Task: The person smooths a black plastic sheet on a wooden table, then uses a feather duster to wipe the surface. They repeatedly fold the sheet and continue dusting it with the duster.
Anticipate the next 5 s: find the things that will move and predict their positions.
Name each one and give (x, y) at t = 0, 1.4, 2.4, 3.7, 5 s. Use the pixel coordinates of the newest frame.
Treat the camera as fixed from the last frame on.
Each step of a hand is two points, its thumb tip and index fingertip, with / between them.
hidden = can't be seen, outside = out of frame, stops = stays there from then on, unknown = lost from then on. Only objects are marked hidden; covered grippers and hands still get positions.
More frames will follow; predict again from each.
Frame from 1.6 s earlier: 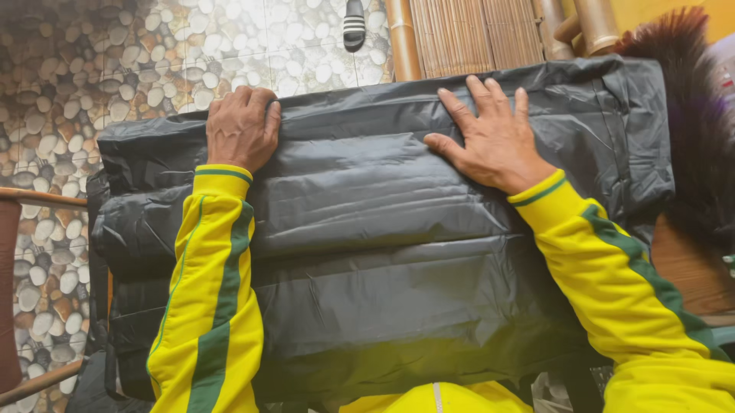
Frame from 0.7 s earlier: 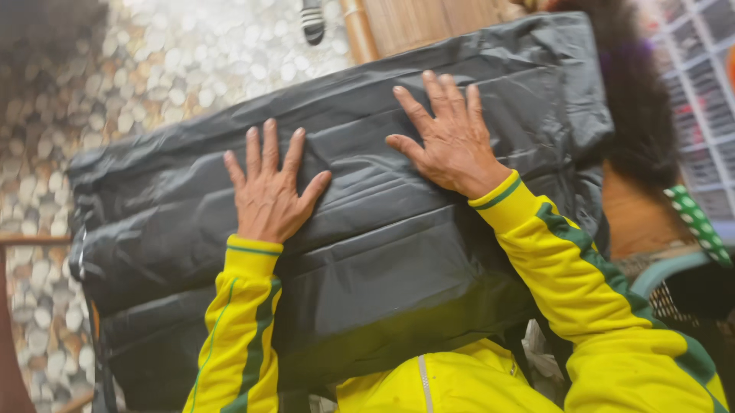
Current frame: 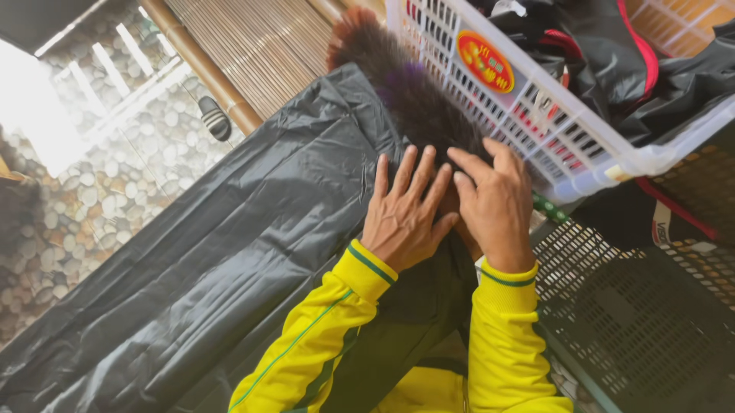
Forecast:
feather duster with green handle: (436, 120) (183, 310) (195, 296) (375, 154) (178, 350)
left hand: (456, 220)/(449, 168) (178, 294)/(145, 270) (166, 296)/(150, 271) (329, 206)/(300, 172) (194, 400)/(164, 374)
right hand: (459, 176)/(451, 151) (227, 371)/(192, 341) (237, 342)/(198, 324) (391, 208)/(378, 179) (183, 327)/(165, 321)

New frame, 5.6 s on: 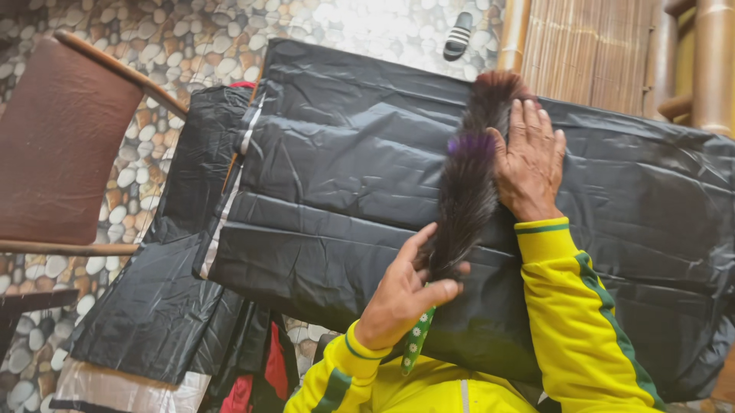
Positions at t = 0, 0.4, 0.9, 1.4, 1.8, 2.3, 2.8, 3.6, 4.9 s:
feather duster with green handle: (463, 206) (426, 187) (375, 146) (416, 166) (345, 168) (381, 189) (245, 143) (394, 172) (355, 132)
left hand: (456, 286)/(440, 226) (400, 264)/(400, 242) (367, 250)/(380, 242) (387, 274)/(385, 236) (330, 261)/(329, 226) (334, 267)/(343, 236) (262, 241)/(249, 216) (347, 259)/(344, 229) (348, 250)/(338, 223)
right hand: (492, 135)/(517, 104) (495, 134)/(520, 102) (496, 138)/(519, 108) (480, 142)/(509, 100) (412, 134)/(437, 96) (423, 146)/(437, 103) (410, 132)/(436, 96) (437, 162)/(445, 106) (442, 125)/(463, 93)

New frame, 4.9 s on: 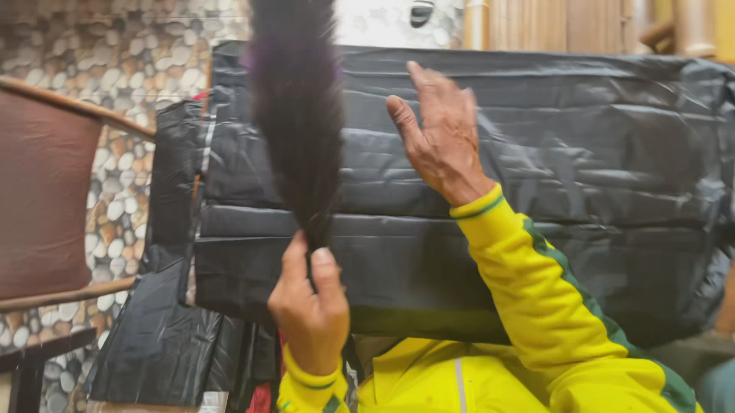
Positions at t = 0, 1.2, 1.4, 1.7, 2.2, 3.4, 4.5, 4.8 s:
feather duster with green handle: (301, 132) (619, 161) outside (567, 166) (702, 169) outside outside outside
left hand: (318, 255)/(305, 230) (459, 127)/(448, 89) (457, 128)/(446, 88) (456, 129)/(447, 89) (456, 130)/(445, 90) outside (443, 267)/(444, 225) (476, 277)/(483, 240)
right hand: (393, 105)/(411, 66) (631, 245)/(617, 204) (713, 242)/(716, 198) (577, 257)/(577, 210) (663, 254)/(690, 212) outside (603, 267)/(645, 234) (533, 271)/(543, 236)

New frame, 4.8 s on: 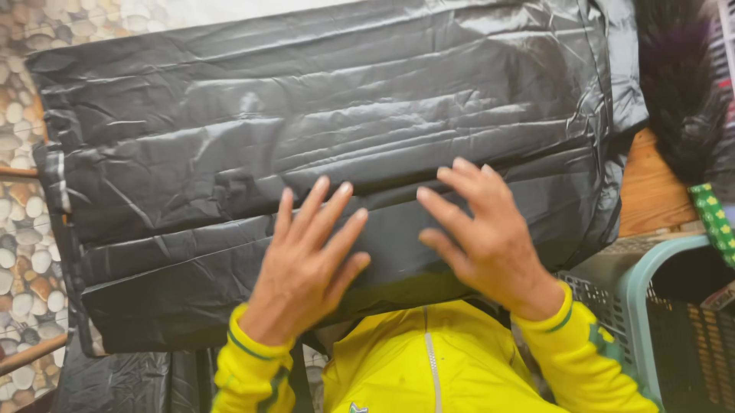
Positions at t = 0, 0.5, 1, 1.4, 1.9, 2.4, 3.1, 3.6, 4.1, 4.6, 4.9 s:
black plastic sheet with red stripe: (339, 166) (339, 166) (339, 166) (339, 166) (358, 168) (345, 150) (379, 190) (376, 138) (378, 134) (366, 137) (371, 135)
left hand: (367, 254)/(365, 216) (204, 77)/outside (192, 80)/(177, 41) (189, 73)/(180, 45) (184, 78)/(182, 55) outside (187, 293)/(214, 277) (153, 146)/(171, 148) (210, 229)/(217, 223) (257, 263)/(229, 242) (223, 250)/(241, 238)
right hand: (424, 233)/(423, 196) (443, 41)/outside (494, 40)/outside (501, 35)/(485, 12) (494, 66)/(496, 41) outside (569, 162)/(582, 133) (548, 174)/(535, 141) (575, 176)/(538, 132) (560, 183)/(537, 136) (502, 211)/(531, 139)

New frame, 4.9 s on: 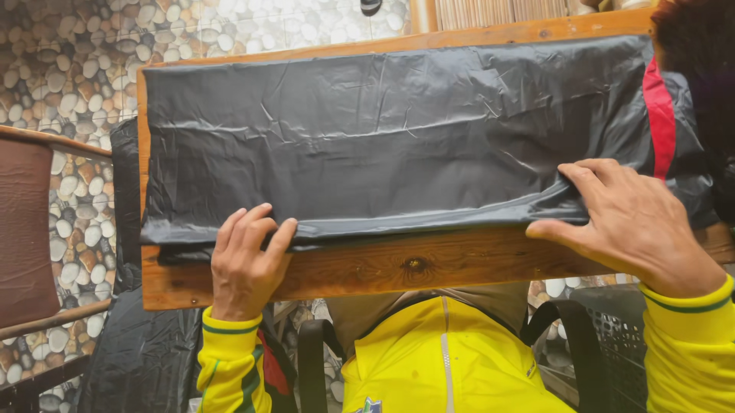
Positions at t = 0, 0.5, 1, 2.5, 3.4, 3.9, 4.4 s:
black plastic sheet with red stripe: (419, 143) (426, 153) (418, 153) (363, 151) (367, 126) stops
left hand: (274, 231)/(291, 222) (382, 147)/(373, 131) (384, 91)/(368, 51) (340, 79)/(310, 34) (454, 79)/(443, 35) (467, 77)/(459, 32) (454, 86)/(455, 41)
right hand: (534, 228)/(568, 165) (437, 68)/(482, 23) (403, 88)/(442, 42) (437, 86)/(459, 42) (481, 63)/(512, 22) (504, 58)/(545, 21) (440, 65)/(481, 16)

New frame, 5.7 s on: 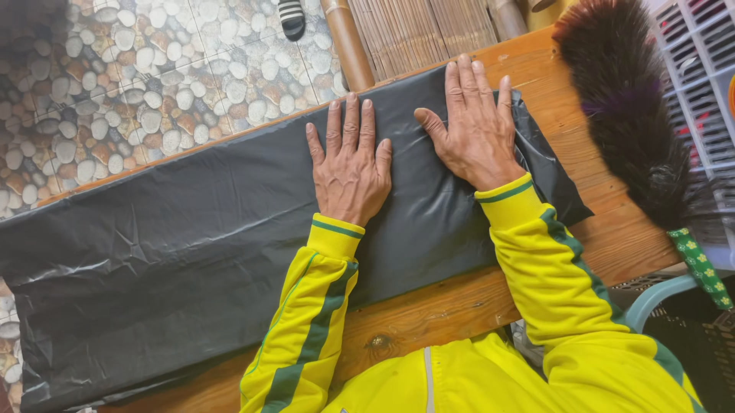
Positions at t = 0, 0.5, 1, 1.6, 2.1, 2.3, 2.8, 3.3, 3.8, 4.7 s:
black plastic sheet with red stripe: (287, 229) (287, 229) (287, 229) (287, 229) (287, 229) (295, 242) (367, 220) (364, 209) stops
left hand: (388, 143)/(368, 101) (383, 143)/(369, 102) (388, 141)/(367, 100) (386, 143)/(366, 101) (385, 147)/(370, 103) (396, 144)/(374, 103) (389, 146)/(363, 105) (351, 154)/(327, 116) (340, 160)/(312, 121) (189, 198)/(147, 173)
right hand: (418, 114)/(453, 65) (376, 137)/(402, 83) (401, 116)/(437, 64) (422, 116)/(460, 66) (354, 146)/(383, 95) (408, 129)/(434, 80) (466, 117)/(495, 68) (325, 140)/(350, 78) (279, 167)/(294, 111) (211, 206)/(214, 158)

